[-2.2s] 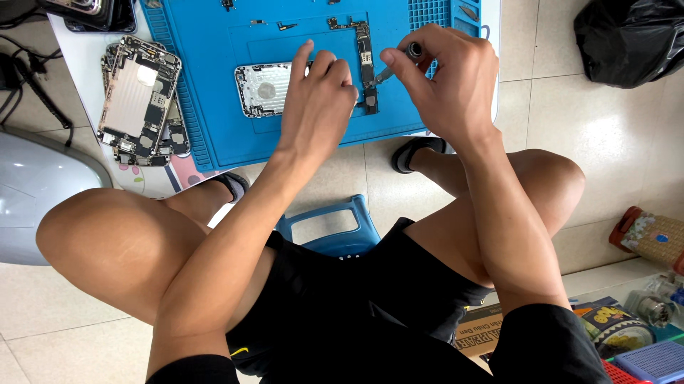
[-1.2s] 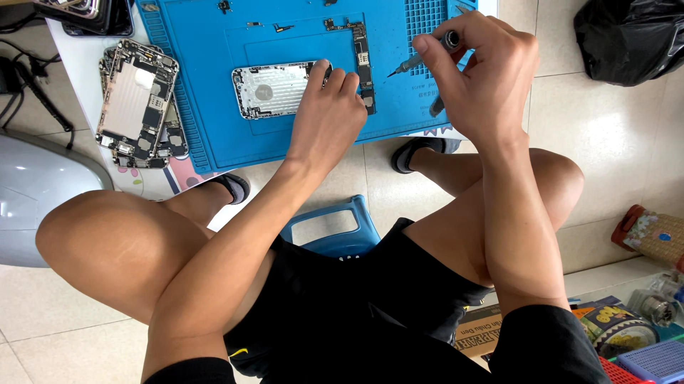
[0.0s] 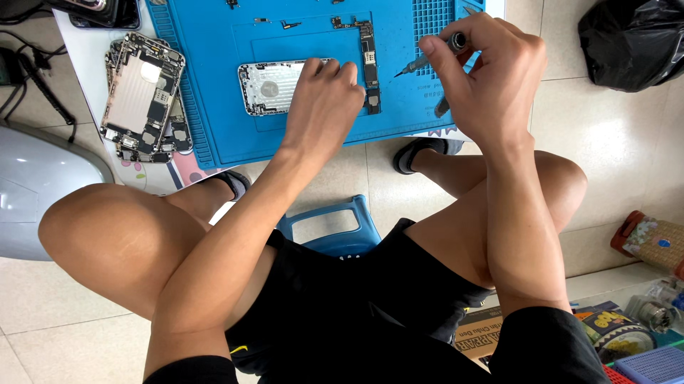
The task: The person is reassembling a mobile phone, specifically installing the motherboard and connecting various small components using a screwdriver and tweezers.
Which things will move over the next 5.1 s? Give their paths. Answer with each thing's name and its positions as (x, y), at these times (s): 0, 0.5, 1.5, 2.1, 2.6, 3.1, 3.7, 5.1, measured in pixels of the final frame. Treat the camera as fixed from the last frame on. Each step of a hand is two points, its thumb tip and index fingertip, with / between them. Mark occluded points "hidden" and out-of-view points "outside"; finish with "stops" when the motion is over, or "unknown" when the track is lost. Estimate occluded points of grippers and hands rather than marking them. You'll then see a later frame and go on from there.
dark gray precision screwdriver: (427, 58) (430, 59) (430, 60) (447, 45) (427, 10) (368, 20) outside (368, 67)
left hand: (336, 95)/(343, 103) (345, 94)/(349, 99) (349, 94)/(352, 99) (346, 98)/(337, 85) (320, 126)/(319, 80) (328, 122)/(318, 72) (327, 121)/(312, 69) (308, 107)/(330, 90)
right hand: (426, 36)/(436, 47) (429, 36)/(439, 45) (431, 39)/(438, 49) (454, 16)/(462, 30) outside (369, 0)/(375, 4) outside (366, 58)/(372, 56)

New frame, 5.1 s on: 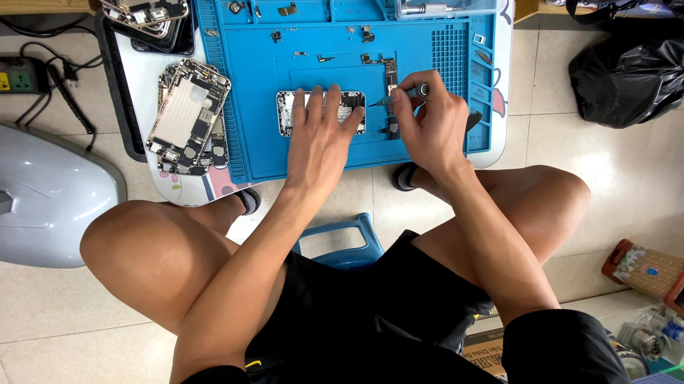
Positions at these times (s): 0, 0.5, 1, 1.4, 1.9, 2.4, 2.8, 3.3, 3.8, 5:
dark gray precision screwdriver: (399, 97) (393, 96) (390, 96) (382, 97) (377, 99) (379, 100) (384, 100) stops
right hand: (397, 90)/(403, 88) (391, 90)/(394, 87) (380, 96)/(396, 81) (372, 78)/(389, 88) (381, 92)/(371, 82) (379, 95)/(378, 88) (377, 93)/(382, 86) (381, 98)/(380, 86) (374, 99)/(385, 88) (377, 100)/(385, 82)

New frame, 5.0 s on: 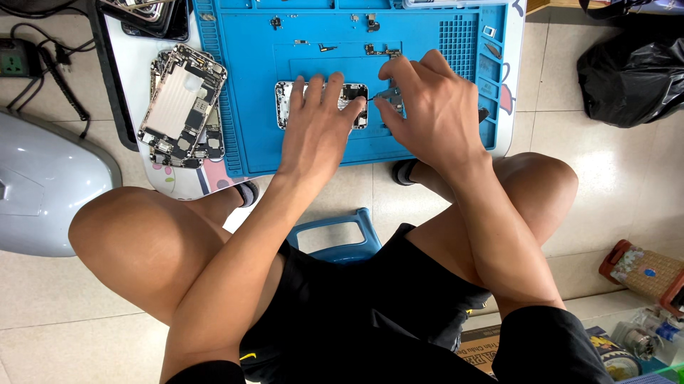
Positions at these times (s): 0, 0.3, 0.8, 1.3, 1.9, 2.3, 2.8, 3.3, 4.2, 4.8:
right hand: (380, 94)/(388, 75) (388, 97)/(388, 83) (390, 97)/(391, 83) (375, 80)/(414, 101) (380, 102)/(403, 85) (379, 94)/(382, 85) (387, 92)/(381, 80) (376, 92)/(386, 78) (388, 92)/(386, 83) (378, 96)/(389, 81)

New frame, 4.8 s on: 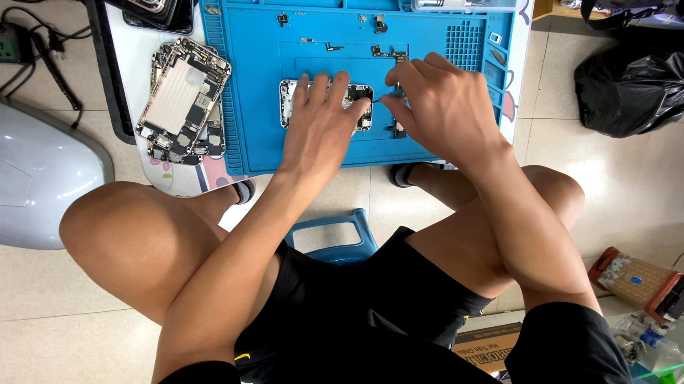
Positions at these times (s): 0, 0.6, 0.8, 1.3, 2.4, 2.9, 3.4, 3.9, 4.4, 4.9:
left hand: (348, 120)/(363, 101) (345, 121)/(363, 100) (344, 122)/(364, 101) (348, 127)/(364, 96) (344, 123)/(363, 101) (346, 125)/(364, 100) (346, 124)/(365, 99) (345, 127)/(365, 99) (346, 127)/(364, 98) (366, 108)/(362, 100)
right hand: (384, 96)/(396, 82) (382, 104)/(415, 100) (390, 105)/(408, 97) (384, 100)/(406, 97) (392, 90)/(382, 86) (385, 97)/(390, 82) (387, 95)/(395, 83) (397, 93)/(389, 86) (397, 93)/(393, 86) (405, 90)/(406, 80)

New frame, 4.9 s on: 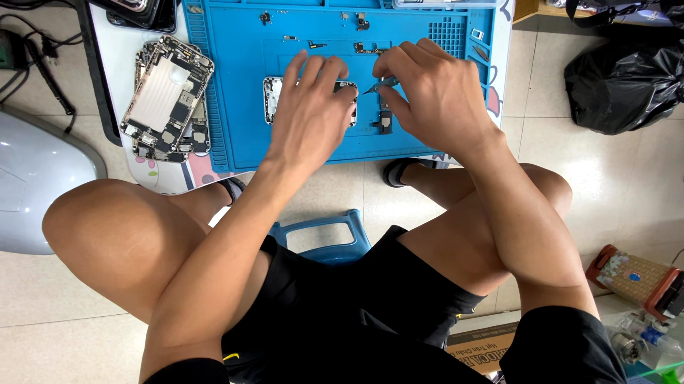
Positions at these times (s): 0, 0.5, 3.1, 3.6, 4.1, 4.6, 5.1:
dark gray precision screwdriver: (384, 84) (398, 81) outside hidden hidden hidden hidden
silver precision screwdriver: outside outside outside (418, 23) (406, 52) (391, 86) (378, 88)
left hand: (349, 104)/(345, 97) (347, 92)/(343, 99) (336, 118)/(348, 106) (337, 116)/(349, 105) (344, 117)/(350, 104) (344, 112)/(349, 103) (344, 112)/(348, 104)
right hand: (384, 84)/(384, 74) (397, 82)/(394, 71) outside unknown

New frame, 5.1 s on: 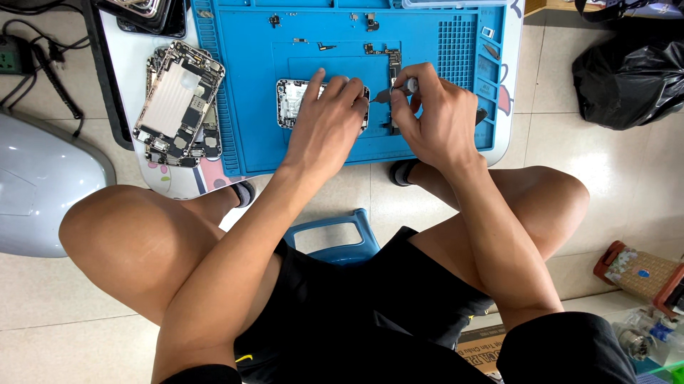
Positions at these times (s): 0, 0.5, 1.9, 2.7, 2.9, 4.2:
silver precision screwdriver: (393, 93) (393, 91) (379, 95) stops
right hand: (396, 89)/(402, 80) (395, 88)/(402, 80) (380, 95)/(377, 81) (377, 94)/(383, 80) (378, 95)/(382, 81) (392, 98)/(383, 87)

